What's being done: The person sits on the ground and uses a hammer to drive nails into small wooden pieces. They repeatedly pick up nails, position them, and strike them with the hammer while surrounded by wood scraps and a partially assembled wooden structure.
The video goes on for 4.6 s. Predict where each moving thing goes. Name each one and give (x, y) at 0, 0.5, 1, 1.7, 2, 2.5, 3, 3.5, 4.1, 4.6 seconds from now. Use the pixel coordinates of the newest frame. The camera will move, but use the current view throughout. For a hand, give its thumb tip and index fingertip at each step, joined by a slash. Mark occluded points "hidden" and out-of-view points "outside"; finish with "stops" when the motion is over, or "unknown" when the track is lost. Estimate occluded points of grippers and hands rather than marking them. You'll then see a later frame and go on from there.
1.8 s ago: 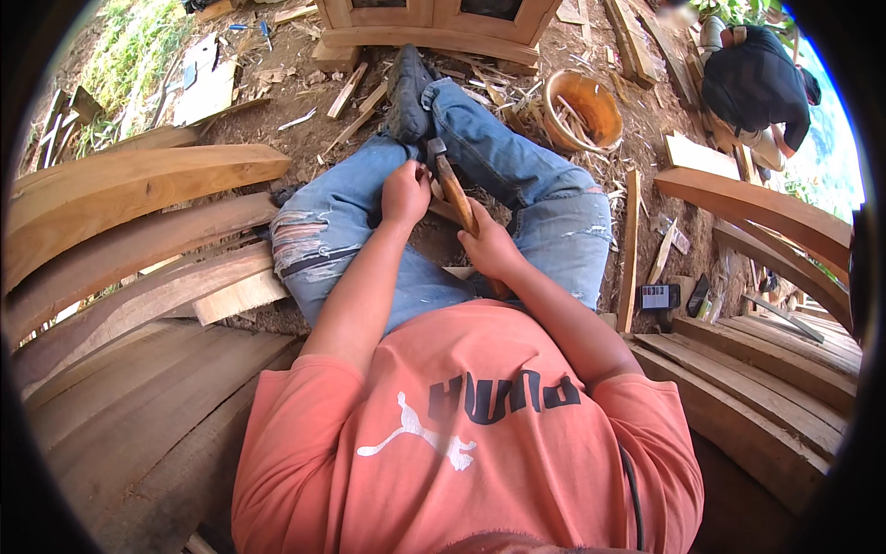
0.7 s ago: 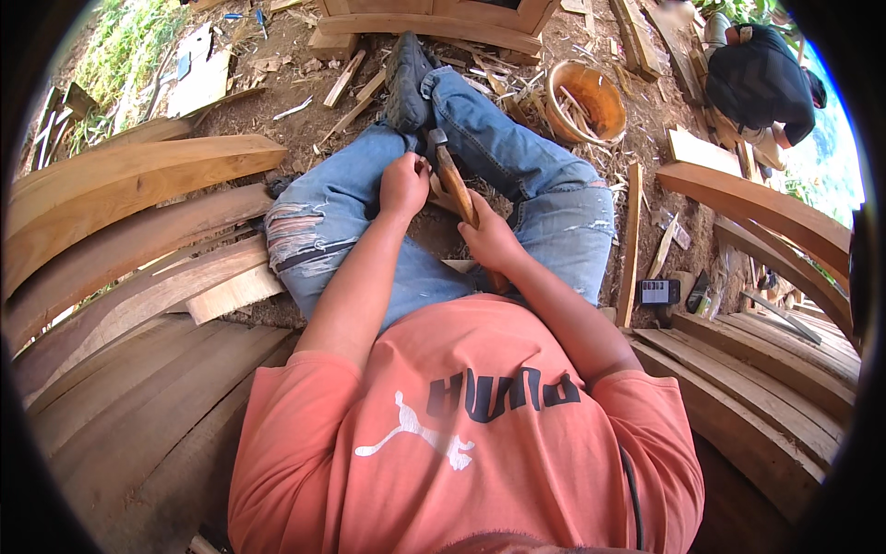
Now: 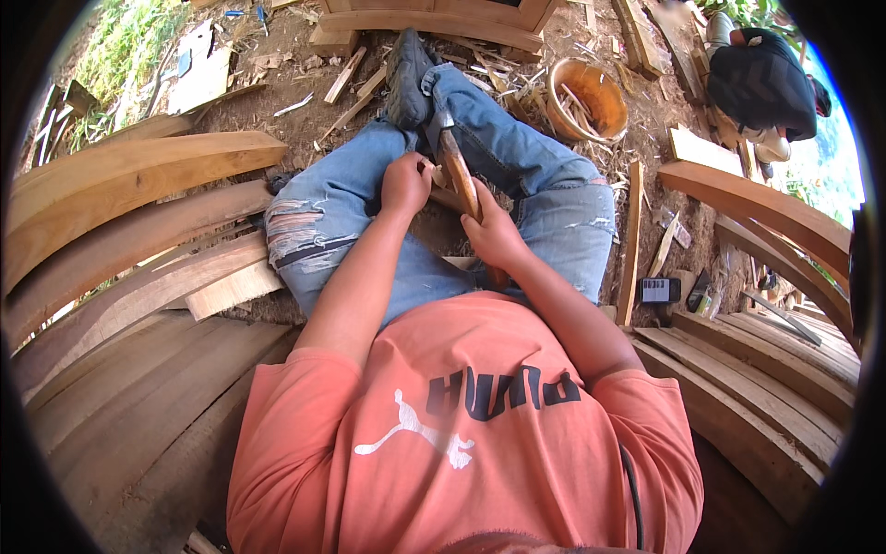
hatchet with wooden handle: (460, 176) (494, 175) (592, 217) (586, 206) (589, 206) (690, 250) hidden hidden hidden hidden
thin split wood pieces: (438, 175) (433, 154) (439, 180) (441, 175) (402, 143) (329, 177) (303, 184) (355, 100) (368, 95) (358, 93)
short rectangular wooden block: (446, 199) (446, 199) (446, 199) (446, 199) (446, 199) (446, 199) (446, 199) (446, 199) (458, 196) (438, 166)
left hand: (430, 164)/(425, 164) (420, 150)/(414, 148) (427, 137)/(428, 145) (436, 143)/(434, 153) (384, 116)/(384, 122) (287, 162)/(295, 153) (251, 177)/(256, 161) (331, 83)/(329, 70) (375, 102)/(366, 93) (362, 102)/(356, 92)
right hand: (465, 219)/(473, 180) (492, 213)/(499, 170) (584, 238)/(592, 210) (582, 228)/(583, 201) (586, 228)/(587, 198) (679, 268)/(681, 254) (600, 286)/(608, 276) (605, 297)/(608, 292) (471, 224)/(474, 210) (460, 189)/(455, 176)

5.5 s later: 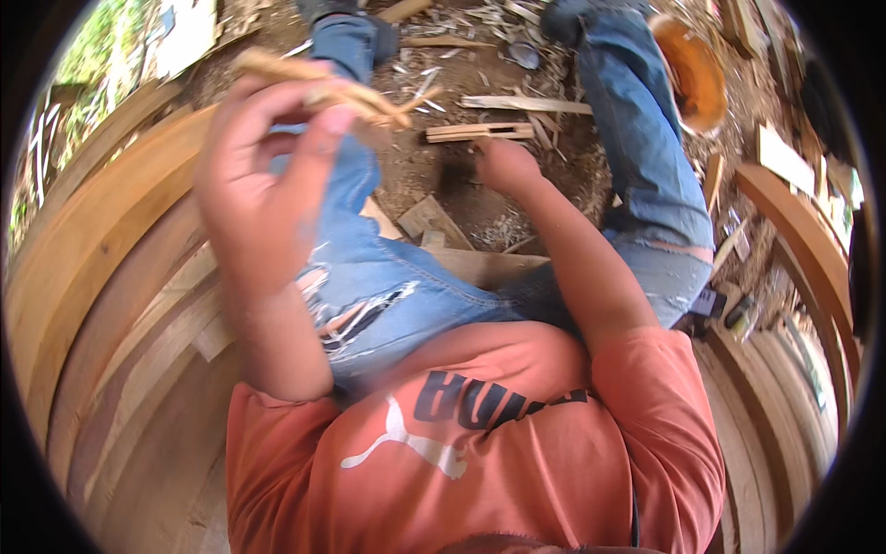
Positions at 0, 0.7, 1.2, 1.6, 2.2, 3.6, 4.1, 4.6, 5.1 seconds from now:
thin split wood pieces: (330, 89) (538, 132) (556, 114) (502, 143) (486, 96) (470, 120) (485, 135) (474, 111) (479, 121)
short rectangular wooden block: (479, 133) hidden hidden (501, 144) stops
left hand: (347, 106)/(336, 82) (659, 96)/(658, 86) (663, 87)/(662, 70) (614, 116)/(608, 99) (495, 136)/(478, 116) (465, 119)/(453, 105) (482, 144)/(470, 130) (473, 117)/(459, 106) (481, 122)/(467, 110)
right hand: (482, 161)/(476, 150) (544, 170)/(543, 157) (543, 205)/(544, 194) (498, 217)/(501, 204) (518, 235)/(528, 231) (508, 191)/(508, 187) (511, 193)/(513, 191) (511, 192)/(511, 183) (512, 185)/(514, 172)

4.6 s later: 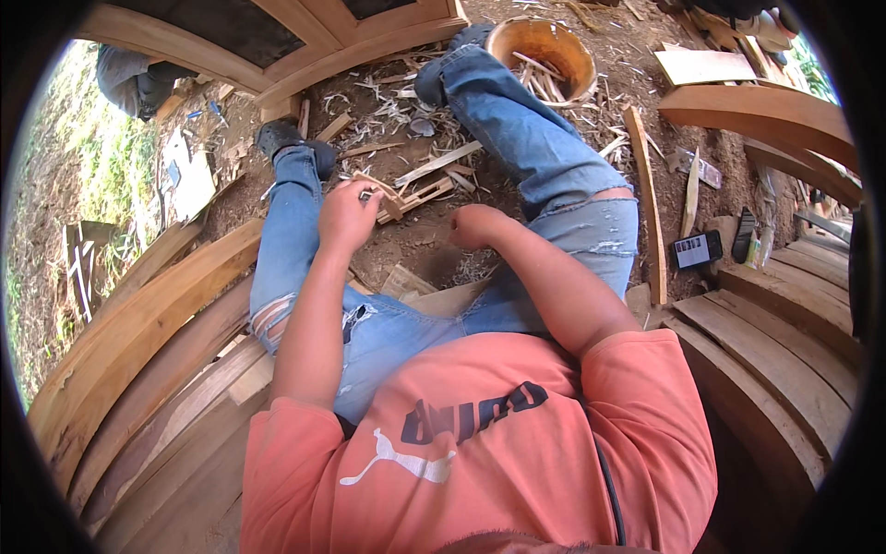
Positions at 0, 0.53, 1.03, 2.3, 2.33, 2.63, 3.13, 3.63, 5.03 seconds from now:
thin split wood pieces: (381, 191) (393, 196) (409, 207) (395, 205) (394, 204) (392, 203) (373, 191) (352, 179) (375, 188)
short rectangular wooden block: (419, 197) (419, 197) (419, 197) (419, 197) (419, 197) (419, 197) (420, 217) (406, 204) (410, 193)
left hand: (380, 196)/(371, 192) (392, 196)/(383, 193) (408, 209)/(398, 203) (385, 194)/(378, 192) (386, 194)/(378, 192) (378, 194)/(370, 192) (358, 183)/(351, 183) (342, 177)/(337, 177) (357, 180)/(351, 182)
right hand: (455, 240)/(457, 233) (449, 233)/(451, 223) (442, 219)/(438, 203) (667, 239)/(670, 232) (669, 256)/(673, 251) (649, 274)/(654, 268) (442, 215)/(438, 205) (433, 203)/(427, 198) (629, 292)/(641, 286)

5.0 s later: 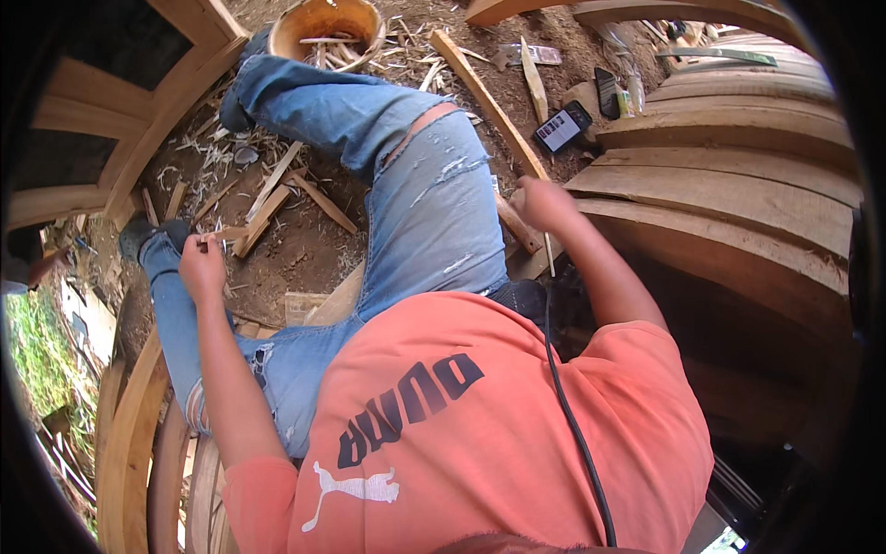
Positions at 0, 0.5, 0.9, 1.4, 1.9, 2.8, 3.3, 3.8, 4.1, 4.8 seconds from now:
hatchet with wooden handle: (512, 222) (500, 164) (427, 115) (244, 234) (247, 235) (262, 229) (242, 233) (243, 224) (244, 234) (248, 231)
right hand: (511, 198)/(520, 187) (503, 195)/(506, 181) (425, 144)/(428, 134) (267, 249)/(262, 224) (274, 253)/(263, 225) (285, 245)/(277, 223) (267, 249)/(260, 228) (267, 246)/(263, 225) (272, 251)/(267, 232) (276, 246)/(271, 227)

